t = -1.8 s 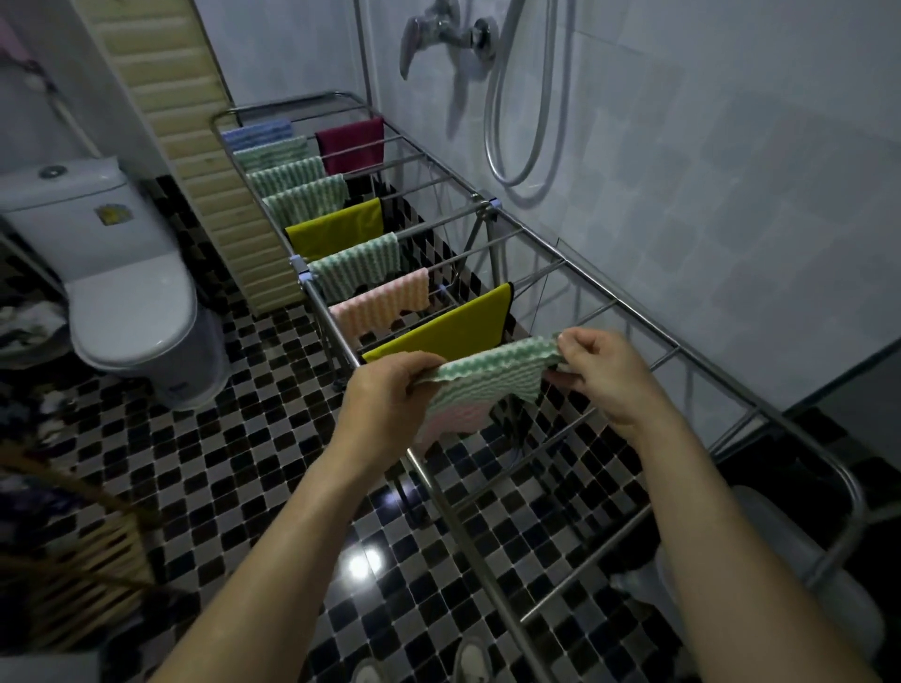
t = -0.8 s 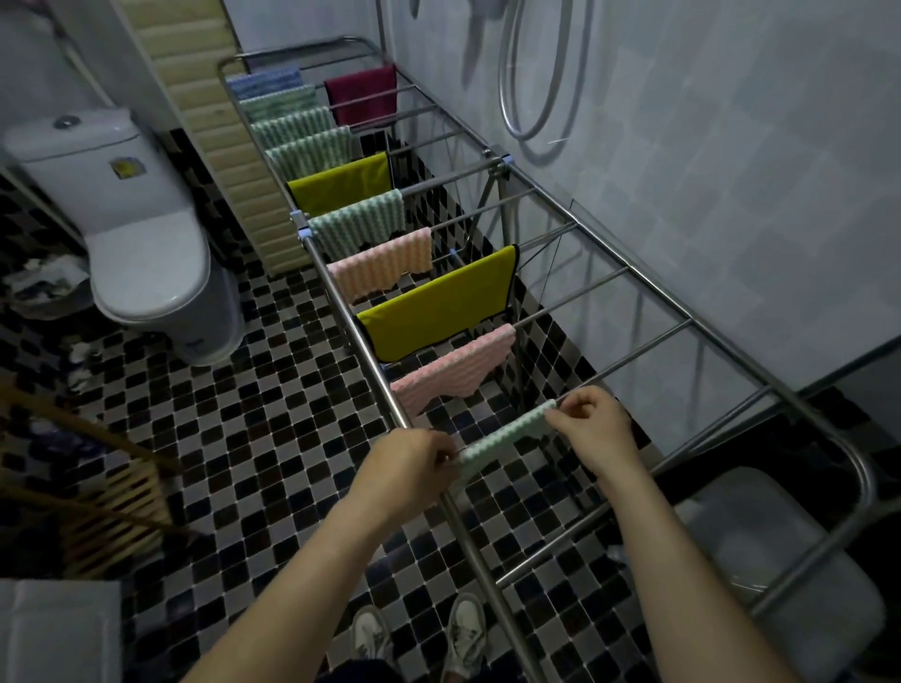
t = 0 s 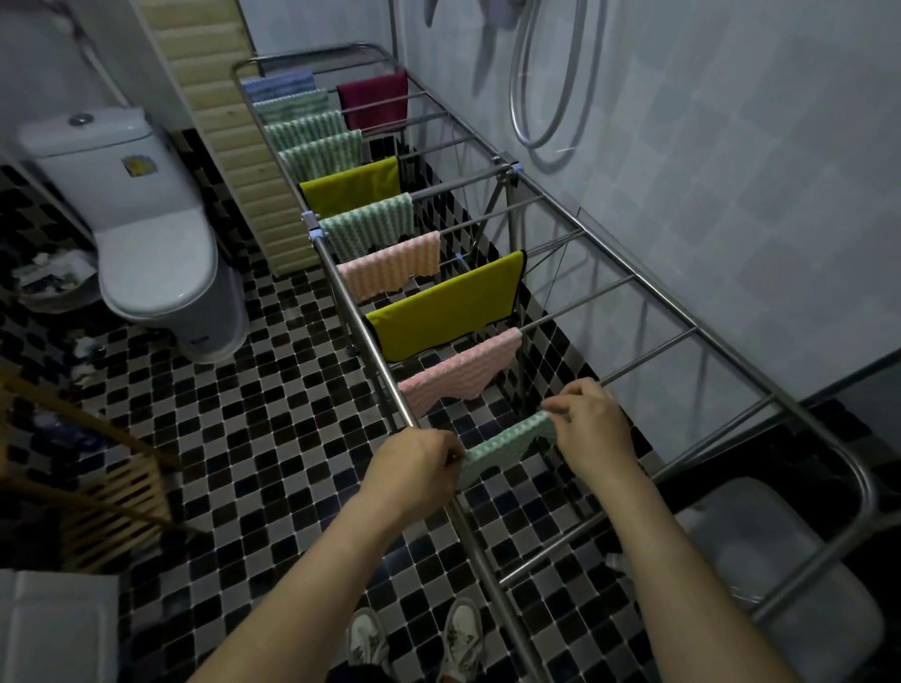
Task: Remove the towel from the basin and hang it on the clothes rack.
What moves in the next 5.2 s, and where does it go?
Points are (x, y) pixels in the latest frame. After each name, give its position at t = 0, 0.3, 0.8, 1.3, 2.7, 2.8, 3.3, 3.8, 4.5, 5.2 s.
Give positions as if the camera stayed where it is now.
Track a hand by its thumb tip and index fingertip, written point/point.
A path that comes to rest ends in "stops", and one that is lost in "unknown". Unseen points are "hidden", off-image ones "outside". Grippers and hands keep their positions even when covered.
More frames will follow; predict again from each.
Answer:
left hand: (466, 453)/(468, 446) (464, 452)/(466, 450) (344, 419)/(360, 412) (50, 363)/(67, 378) outside outside outside outside outside outside
right hand: (552, 407)/(547, 396) (557, 411)/(549, 399) (445, 372)/(439, 364) (115, 300)/(97, 306) outside outside outside outside outside outside

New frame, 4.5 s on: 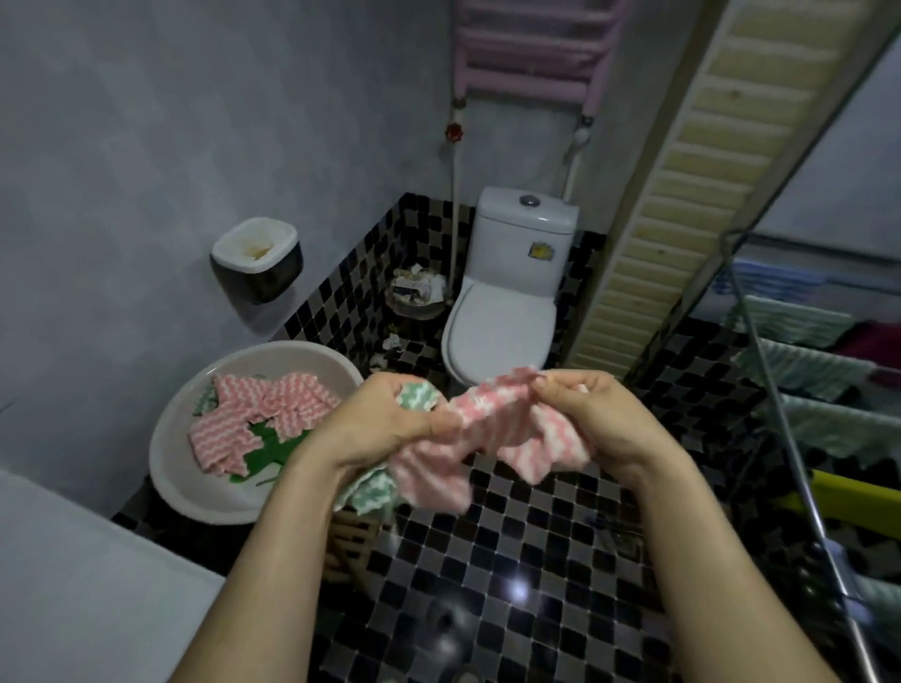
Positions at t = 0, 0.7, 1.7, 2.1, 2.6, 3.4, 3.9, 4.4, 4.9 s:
green-and-white zigzag towel: (377, 476) outside hidden hidden hidden outside outside outside hidden
pink-and-white zigzag towel: (450, 451) outside hidden hidden hidden outside outside outside hidden
pink-and-white zigzag towel: (546, 444) outside hidden hidden hidden outside outside outside hidden
left hand: (461, 421)/(448, 424) (593, 617)/(620, 593) unknown
right hand: (526, 386)/(512, 394) outside unknown

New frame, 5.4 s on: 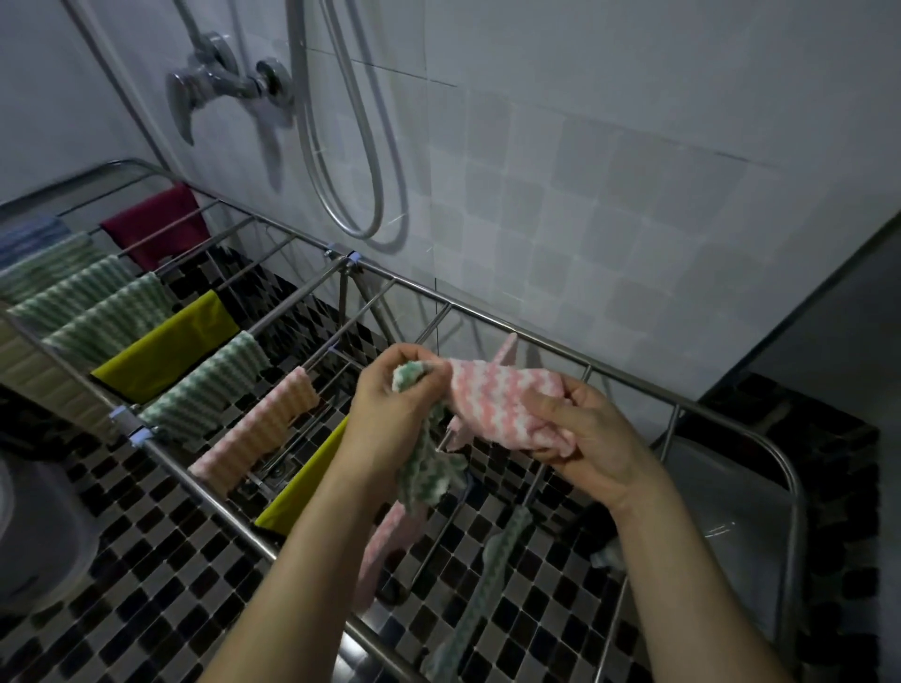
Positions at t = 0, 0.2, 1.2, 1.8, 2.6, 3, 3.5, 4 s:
green-and-white zigzag towel: (427, 458) (404, 507) (493, 522) (516, 487) (538, 450) (525, 440) (508, 438) (541, 429)
pink-and-white zigzag towel: (507, 404) (523, 432) (602, 461) (562, 439) (568, 410) (559, 425) (600, 412) (600, 412)
left hand: (447, 370)/(447, 377) (497, 435)/(490, 455) (560, 456)/(549, 464) (500, 435)/(501, 416) (551, 448)/(547, 437) (539, 441)/(542, 436) (508, 363)/(523, 364) (534, 418)/(518, 402)
right hand: (512, 403)/(502, 391) (522, 409)/(510, 402) (607, 388)/(609, 388) (590, 361)/(590, 362) (594, 368)/(587, 396) (581, 382)/(579, 375) (515, 440)/(498, 409) (545, 433)/(545, 409)

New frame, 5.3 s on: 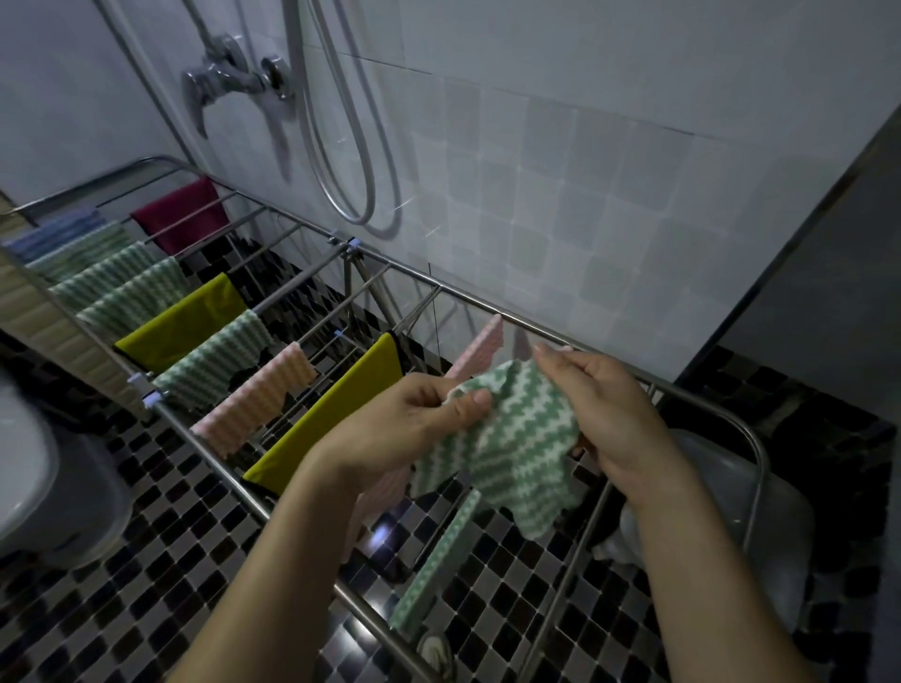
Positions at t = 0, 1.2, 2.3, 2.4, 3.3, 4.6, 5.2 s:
green-and-white zigzag towel: (510, 439) (655, 403) (632, 434) (632, 435) (619, 486) hidden hidden
left hand: (484, 394)/(492, 436) (613, 430)/(621, 427) (613, 489)/(612, 483) (620, 490)/(617, 478) (547, 487)/(556, 503) outside outside
right hand: (533, 344)/(513, 383) (697, 387)/(682, 380) (659, 404)/(669, 425) (660, 398)/(659, 406) (588, 424)/(580, 419) outside outside

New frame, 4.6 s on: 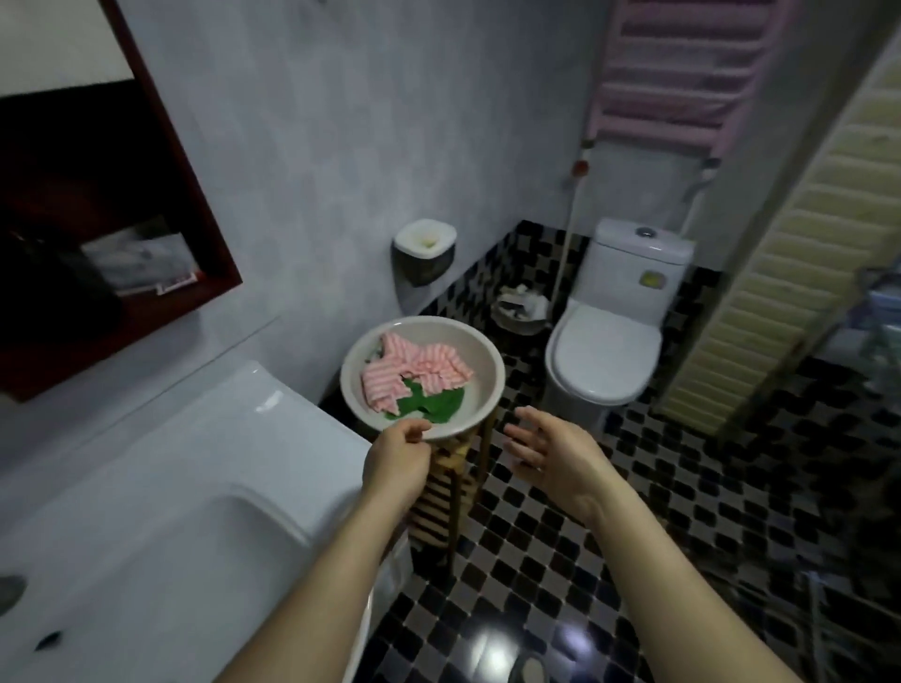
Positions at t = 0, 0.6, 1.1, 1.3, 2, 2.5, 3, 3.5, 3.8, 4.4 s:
solid green towel: (431, 403) (431, 403) (416, 398) (418, 402) (432, 336) (464, 308) (512, 310) (638, 348) (623, 380) (735, 393)
pink-and-white zigzag towel: (383, 384) (383, 384) (377, 386) (386, 392) (397, 366) (433, 324) (461, 303) (552, 334) (590, 340) (689, 288)
left hand: (418, 446)/(434, 423) (406, 394)/(400, 373) (394, 400)/(399, 381) (389, 395)/(390, 384) (381, 348)/(395, 347) (460, 279)/(452, 293) (483, 234)/(477, 254) (592, 276)/(591, 281) (646, 304)/(636, 302) (744, 265)/(750, 268)
right hand: (522, 408)/(510, 411) (439, 378)/(435, 377) (431, 409)/(425, 411) (434, 405)/(429, 400) (444, 315)/(436, 309) (450, 274)/(449, 276) (549, 296)/(540, 298) (596, 294)/(582, 290) (638, 331)/(624, 308) (782, 427)/(774, 433)

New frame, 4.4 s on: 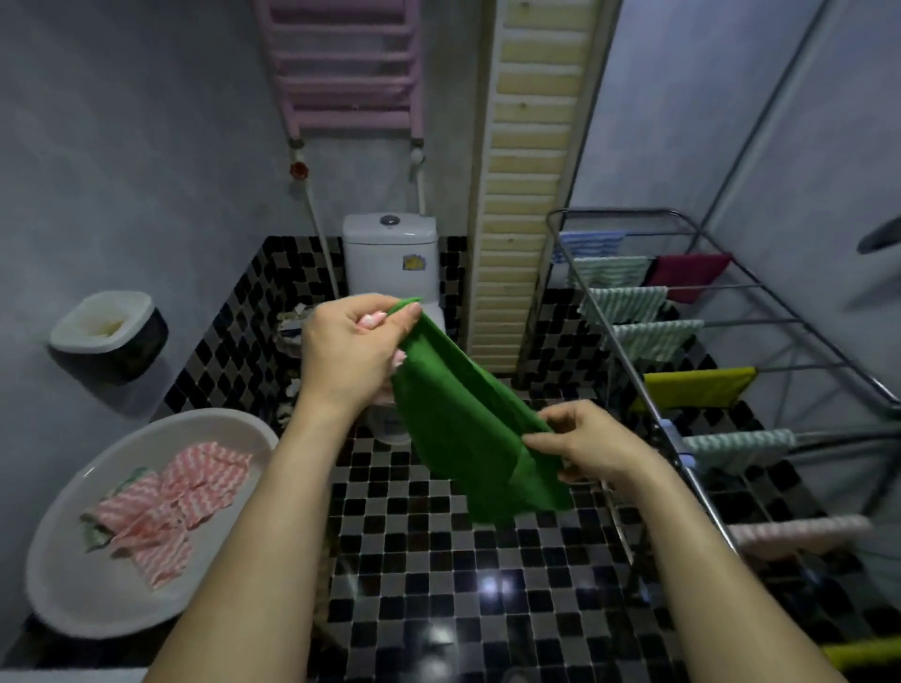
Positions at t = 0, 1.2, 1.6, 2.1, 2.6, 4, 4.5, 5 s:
solid green towel: (472, 423) (683, 254) (750, 277) (793, 311) (754, 321) (733, 288) (737, 337) (742, 330)
pink-and-white zigzag towel: (383, 338) (625, 211) (673, 282) (787, 271) (760, 276) (676, 290) hidden hidden
left hand: (417, 303)/(422, 308) (643, 166)/(643, 180) (692, 262)/(689, 267) (800, 294)/(794, 283) (782, 267)/(776, 280) (681, 266)/(677, 280) (699, 317)/(691, 318) (700, 319)/(693, 319)
right hand: (520, 435)/(516, 443) (793, 240)/(779, 229) (833, 227)/(830, 250) (786, 284)/(797, 264) (788, 349)/(801, 340) (800, 265)/(802, 260) (799, 327)/(798, 334) (811, 313)/(800, 327)

